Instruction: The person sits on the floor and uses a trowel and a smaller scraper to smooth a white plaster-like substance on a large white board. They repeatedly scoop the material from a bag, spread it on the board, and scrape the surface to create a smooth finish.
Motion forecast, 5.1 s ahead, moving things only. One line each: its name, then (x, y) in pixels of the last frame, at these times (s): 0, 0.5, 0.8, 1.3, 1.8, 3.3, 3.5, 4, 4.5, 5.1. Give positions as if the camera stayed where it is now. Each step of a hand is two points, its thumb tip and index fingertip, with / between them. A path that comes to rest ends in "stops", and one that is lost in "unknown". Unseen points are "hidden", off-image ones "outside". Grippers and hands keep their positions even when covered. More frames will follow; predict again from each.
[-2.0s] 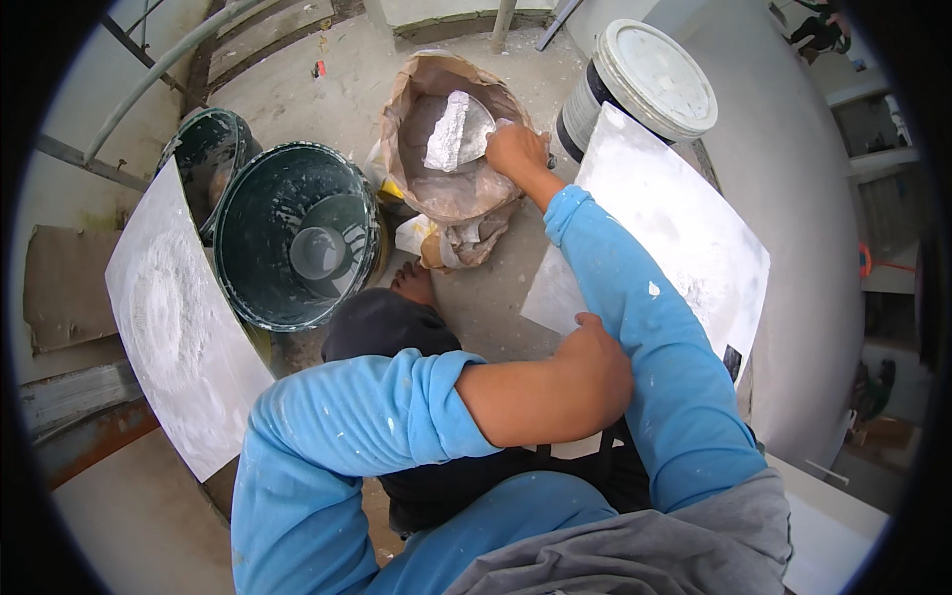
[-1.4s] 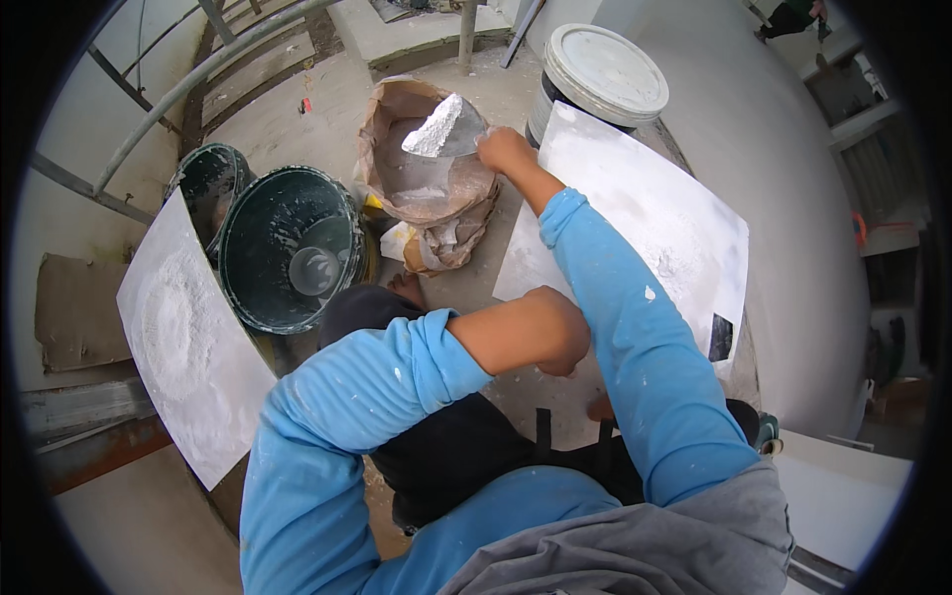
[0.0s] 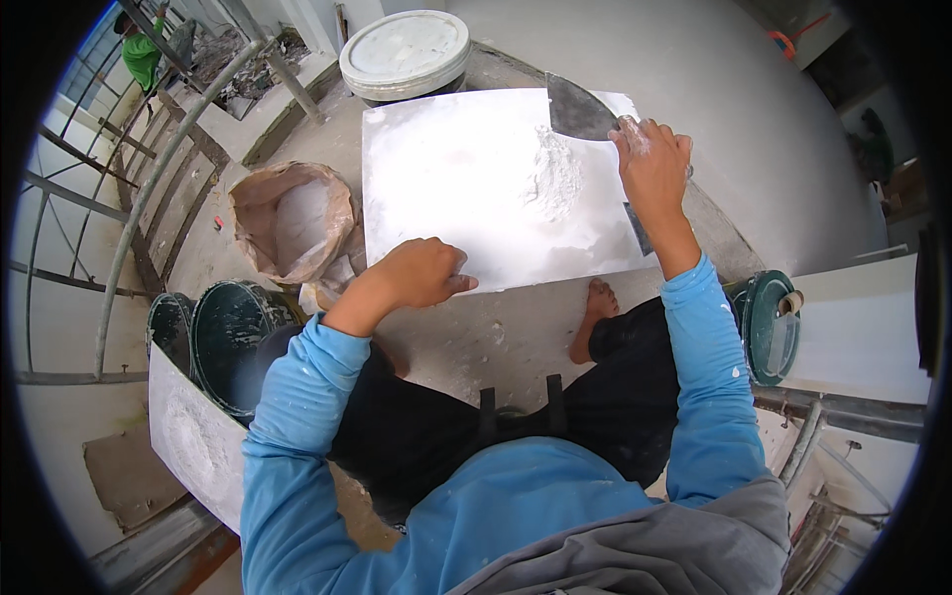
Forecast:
wide metal trowel with handle: (592, 119) (524, 153) (479, 154) (373, 152) (417, 140) (409, 189) (411, 193) (466, 153) (515, 114) (430, 159)
small rectangular scraper: (640, 229) (640, 229) (640, 229) (639, 228) (646, 183) (629, 134) (628, 133) (632, 123) (616, 137) (574, 139)
large white board: (503, 187) (503, 187) (503, 187) (516, 192) (524, 197) (512, 194) stops
left hand: (473, 284)/(444, 275) (546, 239)/(533, 217) (481, 214)/(481, 199) (355, 151)/(334, 178) (409, 129)/(393, 130) (394, 198)/(371, 187) (398, 203)/(376, 191) (452, 160)/(430, 141) (498, 126)/(475, 103) (413, 193)/(397, 178)
right hand: (617, 133)/(626, 119) (536, 177)/(531, 183) (531, 195)/(536, 170) (638, 233)/(665, 211) (650, 172)/(667, 165) (646, 112)/(658, 98) (643, 110)/(656, 96) (640, 100)/(652, 87) (623, 119)/(635, 113) (581, 141)/(601, 121)

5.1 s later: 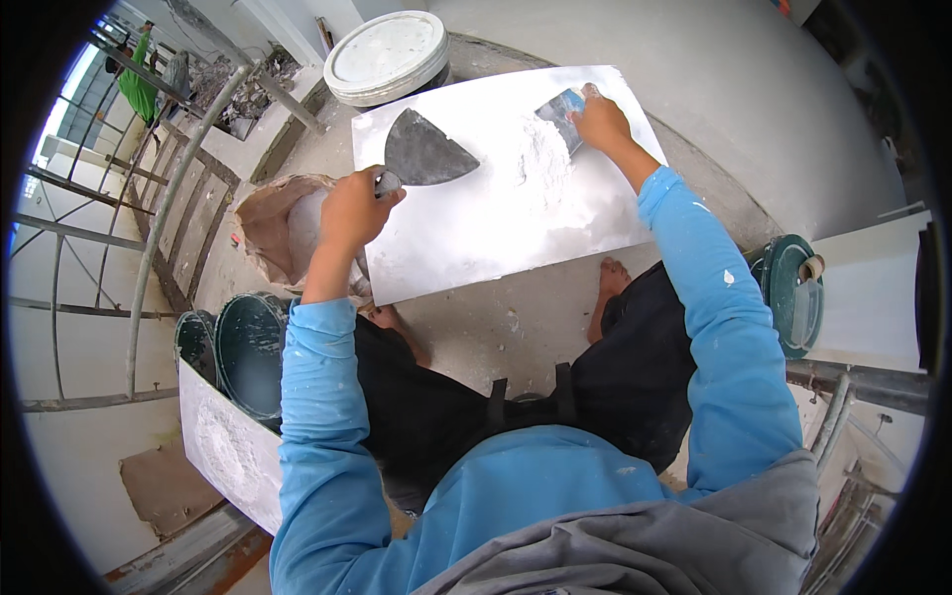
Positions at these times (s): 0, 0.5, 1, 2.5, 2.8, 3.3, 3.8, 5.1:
wide metal trowel with handle: (415, 156) (404, 158) (396, 162) (388, 173) (391, 172) (394, 172) (387, 176) (381, 175)
small rectangular scraper: (562, 118) (625, 165) (590, 132) (606, 146) (579, 123) (571, 198) (632, 143) (506, 133)
left hand: (402, 191)/(386, 178) (388, 199)/(372, 185) (383, 203)/(364, 184) (370, 211)/(354, 194) (372, 212)/(357, 196) (377, 212)/(362, 193) (372, 218)/(357, 201) (366, 216)/(350, 204)
right hand: (571, 118)/(589, 96) (623, 162)/(640, 168) (594, 130)/(615, 126) (611, 143)/(632, 132) (584, 123)/(609, 97) (581, 194)/(591, 191) (635, 137)/(648, 139) (519, 131)/(509, 130)

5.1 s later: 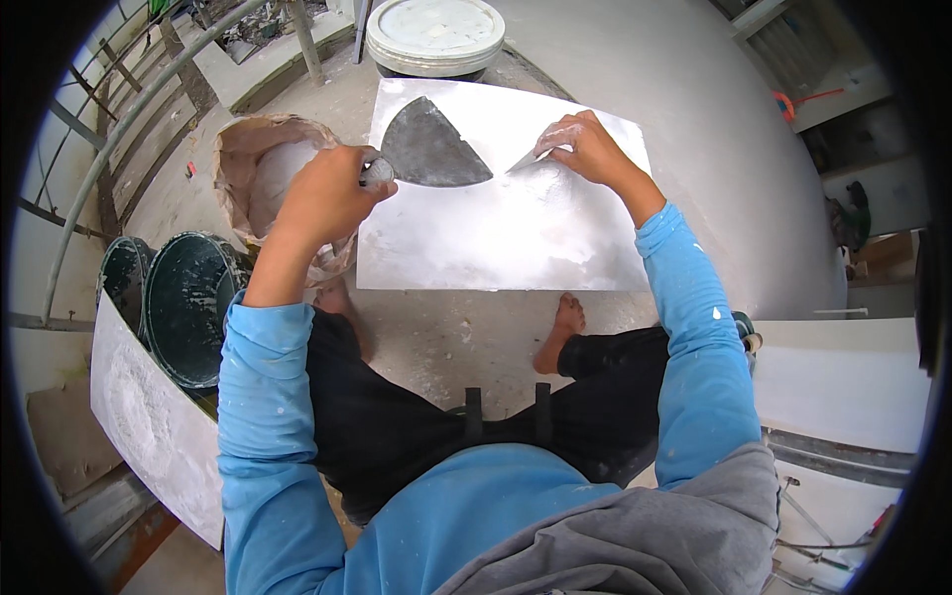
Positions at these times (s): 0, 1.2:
small rectangular scraper: (538, 153) (606, 184)
right hand: (551, 156)/(542, 152) (618, 179)/(632, 171)

